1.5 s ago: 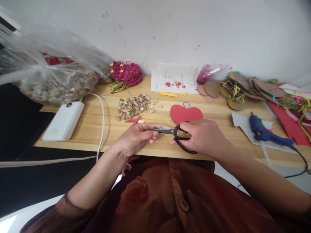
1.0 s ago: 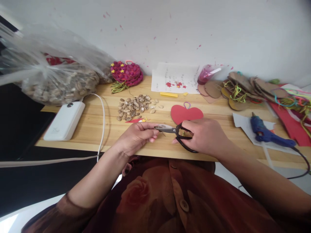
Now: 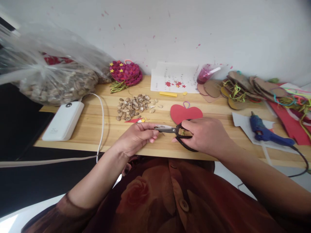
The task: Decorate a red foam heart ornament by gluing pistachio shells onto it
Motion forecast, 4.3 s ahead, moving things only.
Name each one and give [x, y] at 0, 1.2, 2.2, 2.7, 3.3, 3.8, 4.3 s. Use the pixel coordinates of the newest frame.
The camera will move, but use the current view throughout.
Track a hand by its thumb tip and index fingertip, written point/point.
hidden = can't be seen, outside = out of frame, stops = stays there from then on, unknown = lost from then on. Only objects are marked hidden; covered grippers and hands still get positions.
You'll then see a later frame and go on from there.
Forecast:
black-handled scissors: [177, 132] [188, 127] [215, 121] [215, 115] [212, 112] [209, 109] [209, 109]
pistachio shell: [156, 128] [154, 126] hidden hidden hidden hidden [163, 116]
left hand: [161, 134]/[160, 128] [156, 128]/[155, 125] [168, 133]/[171, 127] [167, 143]/[174, 133] [155, 133]/[159, 127] [160, 116]/[158, 119] [161, 141]/[165, 135]
right hand: [175, 135]/[185, 131] [183, 132]/[195, 131] [209, 124]/[219, 128] [209, 119]/[218, 122] [208, 116]/[216, 119] [205, 113]/[211, 114] [206, 113]/[212, 115]

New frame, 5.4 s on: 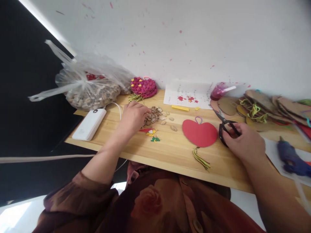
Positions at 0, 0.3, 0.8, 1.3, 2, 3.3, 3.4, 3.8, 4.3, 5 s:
black-handled scissors: [225, 125] [224, 125] [223, 126] [224, 126] [224, 126] [226, 126] [225, 125] [226, 125] [231, 114] [231, 114]
pistachio shell: hidden hidden hidden hidden [167, 113] [168, 105] [168, 106] [170, 106] [170, 106] [171, 109]
left hand: [148, 114]/[151, 114] [150, 113]/[153, 114] [164, 129]/[167, 129] [157, 110]/[156, 112] [165, 112]/[164, 113] [168, 104]/[164, 104] [168, 104]/[164, 104] [170, 106]/[165, 105] [171, 108]/[167, 107] [174, 109]/[170, 109]
right hand: [221, 129]/[229, 128] [220, 130]/[228, 128] [219, 130]/[226, 129] [220, 130]/[227, 128] [220, 130]/[226, 128] [224, 129]/[235, 126] [225, 128]/[235, 125] [227, 129]/[236, 121] [204, 116]/[204, 114] [170, 113]/[172, 111]

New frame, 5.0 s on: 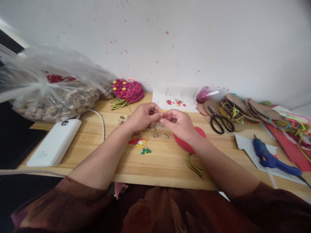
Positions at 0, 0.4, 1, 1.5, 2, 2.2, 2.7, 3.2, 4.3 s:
pistachio shell: hidden hidden hidden [151, 125] [157, 121] [156, 122] hidden hidden hidden
left hand: [165, 116]/[160, 116] [164, 115]/[160, 116] [147, 130]/[145, 132] [146, 130]/[151, 126] [153, 122]/[154, 121] [154, 121]/[156, 120] [147, 111]/[148, 110] [143, 109]/[148, 107] [144, 114]/[147, 114]
right hand: [160, 120]/[162, 118] [163, 120]/[165, 120] [165, 121]/[166, 120] [155, 127]/[153, 126] [160, 122]/[158, 125] [159, 124]/[157, 127] [157, 127]/[155, 126] [154, 130]/[154, 125] [150, 109]/[149, 110]

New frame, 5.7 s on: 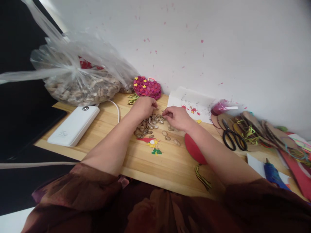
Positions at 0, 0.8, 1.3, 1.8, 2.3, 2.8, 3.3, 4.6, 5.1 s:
pistachio shell: hidden hidden [165, 112] [165, 113] [166, 112] [165, 115] [165, 120] hidden hidden
left hand: [153, 108]/[156, 107] [154, 108]/[158, 108] [160, 111]/[163, 111] [162, 114]/[161, 115] [164, 115]/[163, 116] [162, 113]/[164, 112] [158, 107]/[159, 108] [160, 116]/[161, 115] [160, 116]/[164, 116]
right hand: [166, 117]/[162, 116] [166, 118]/[164, 118] [167, 116]/[165, 116] [169, 115]/[167, 115] [167, 113]/[166, 113] [168, 119]/[166, 118] [165, 121]/[165, 120] [164, 118]/[164, 116] [164, 119]/[167, 120]

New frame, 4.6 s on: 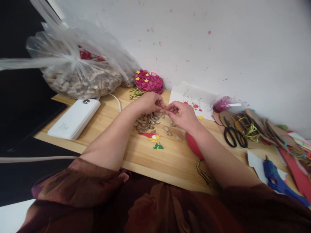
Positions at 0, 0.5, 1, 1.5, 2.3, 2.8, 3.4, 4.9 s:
pistachio shell: [165, 109] [165, 111] [166, 116] [168, 117] hidden hidden hidden hidden
pistachio shell: hidden hidden hidden hidden [169, 108] [168, 109] [168, 109] [163, 112]
left hand: [162, 112]/[163, 110] [162, 111]/[166, 111] [162, 116]/[165, 115] [161, 115]/[163, 113] [165, 110]/[166, 109] [169, 111]/[165, 111] [168, 110]/[165, 111] [154, 108]/[157, 108]
right hand: [167, 113]/[166, 111] [166, 114]/[169, 116] [168, 118]/[171, 120] [168, 117]/[169, 118] [170, 110]/[169, 111] [173, 109]/[170, 111] [172, 110]/[171, 111] [163, 112]/[163, 115]

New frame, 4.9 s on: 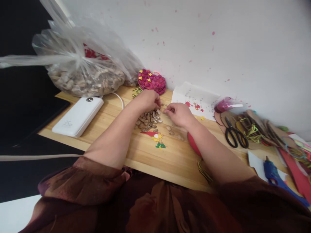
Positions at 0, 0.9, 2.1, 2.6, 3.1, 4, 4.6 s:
pistachio shell: hidden hidden [163, 107] [163, 106] [163, 104] [156, 106] [172, 102]
left hand: [156, 108]/[159, 108] [155, 108]/[158, 108] [158, 108]/[160, 106] [159, 108]/[160, 107] [159, 107]/[159, 106] [152, 104]/[155, 104] [170, 105]/[173, 102]
right hand: [165, 111]/[165, 114] [161, 111]/[159, 112] [164, 111]/[164, 109] [164, 107]/[163, 108] [166, 105]/[164, 106] [158, 110]/[154, 110] [171, 99]/[173, 105]

